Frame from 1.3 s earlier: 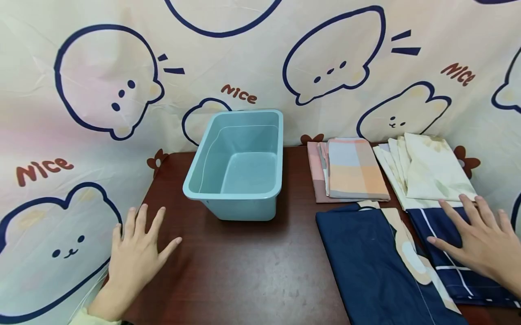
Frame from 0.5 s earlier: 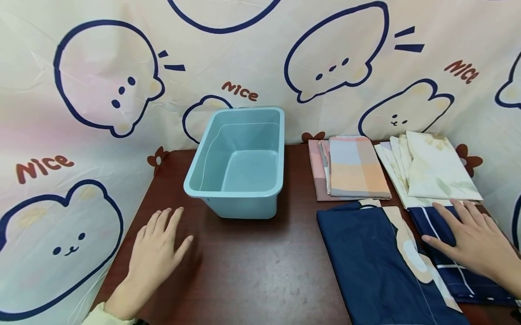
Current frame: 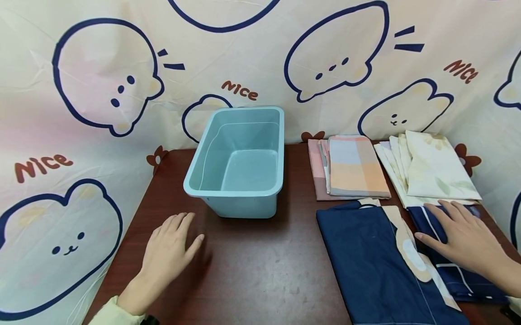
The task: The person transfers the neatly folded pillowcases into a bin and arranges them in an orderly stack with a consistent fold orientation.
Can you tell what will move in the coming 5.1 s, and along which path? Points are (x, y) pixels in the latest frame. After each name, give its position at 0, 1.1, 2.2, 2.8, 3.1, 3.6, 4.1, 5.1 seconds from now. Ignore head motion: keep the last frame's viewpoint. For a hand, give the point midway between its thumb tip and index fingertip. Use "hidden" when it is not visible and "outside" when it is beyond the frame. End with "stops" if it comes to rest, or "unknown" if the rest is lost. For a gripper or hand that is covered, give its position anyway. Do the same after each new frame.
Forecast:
left hand: (193, 225) (225, 229) (274, 241) (301, 247) (312, 241) (323, 242) (317, 235) (340, 251)
right hand: (417, 222) (403, 222) (394, 228) (390, 230) (393, 231) (398, 235) (395, 235) (392, 248)

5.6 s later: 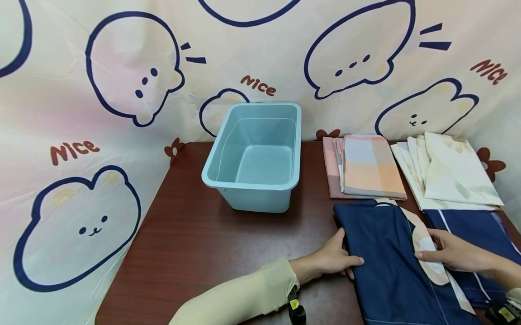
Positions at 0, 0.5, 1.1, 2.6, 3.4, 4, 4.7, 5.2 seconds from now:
navy pillowcase with a cream patch: (398, 262) (399, 260) (401, 256) (390, 236) (389, 224) (386, 217) (380, 205) (376, 197)
left hand: (356, 248) (355, 248) (360, 241) (348, 211) (348, 197) (344, 187) (335, 174) (329, 164)

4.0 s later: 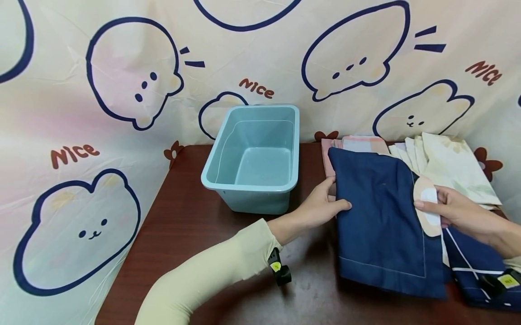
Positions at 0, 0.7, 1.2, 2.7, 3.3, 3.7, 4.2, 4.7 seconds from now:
navy pillowcase with a cream patch: (384, 218) (378, 205) (374, 197) (350, 180) (337, 176) (329, 174) (318, 166) (306, 161)
left hand: (342, 188) (333, 175) (327, 165) (305, 148) (294, 145) (287, 142) (279, 134) (267, 128)
right hand: (415, 206) (409, 193) (407, 186) (383, 168) (367, 162) (356, 157) (348, 150) (335, 143)

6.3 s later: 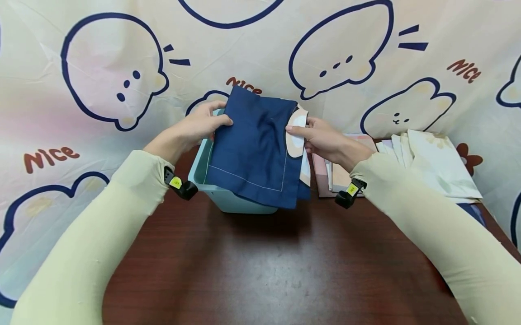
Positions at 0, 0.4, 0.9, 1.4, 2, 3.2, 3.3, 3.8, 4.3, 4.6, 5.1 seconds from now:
navy pillowcase with a cream patch: (259, 144) (251, 141) (243, 135) (237, 128) (237, 121) (241, 145) (242, 146) (242, 150) (242, 153) stops
left hand: (227, 112) (219, 108) (213, 100) (207, 93) (207, 85) (213, 118) (213, 119) (218, 125) (222, 130) (222, 134) (221, 142)
right hand: (283, 129) (275, 124) (268, 121) (261, 115) (264, 112) (258, 129) (258, 129) (258, 129) (257, 134) (253, 136) (247, 144)

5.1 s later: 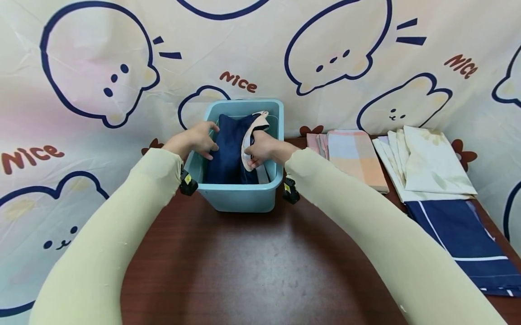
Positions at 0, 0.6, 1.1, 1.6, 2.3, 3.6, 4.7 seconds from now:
navy pillowcase with a cream patch: (235, 154) (237, 157) (237, 163) (243, 163) stops
left hand: (215, 139) (216, 142) (221, 140) (222, 138) (216, 132) (230, 132) (256, 146)
right hand: (242, 141) (237, 147) (238, 148) (235, 142) (239, 135) (255, 142) (289, 157)

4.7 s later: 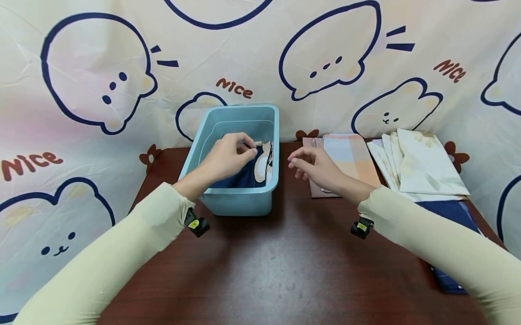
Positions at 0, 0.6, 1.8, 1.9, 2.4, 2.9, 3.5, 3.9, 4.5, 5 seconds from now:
left hand: (251, 150) (263, 156) (293, 172) (295, 175) (309, 191) (322, 204) (322, 196) (321, 191) (313, 184) (310, 173)
right hand: (284, 160) (300, 170) (321, 181) (323, 182) (334, 184) (343, 184) (350, 183) (356, 177) (364, 171) (369, 168)

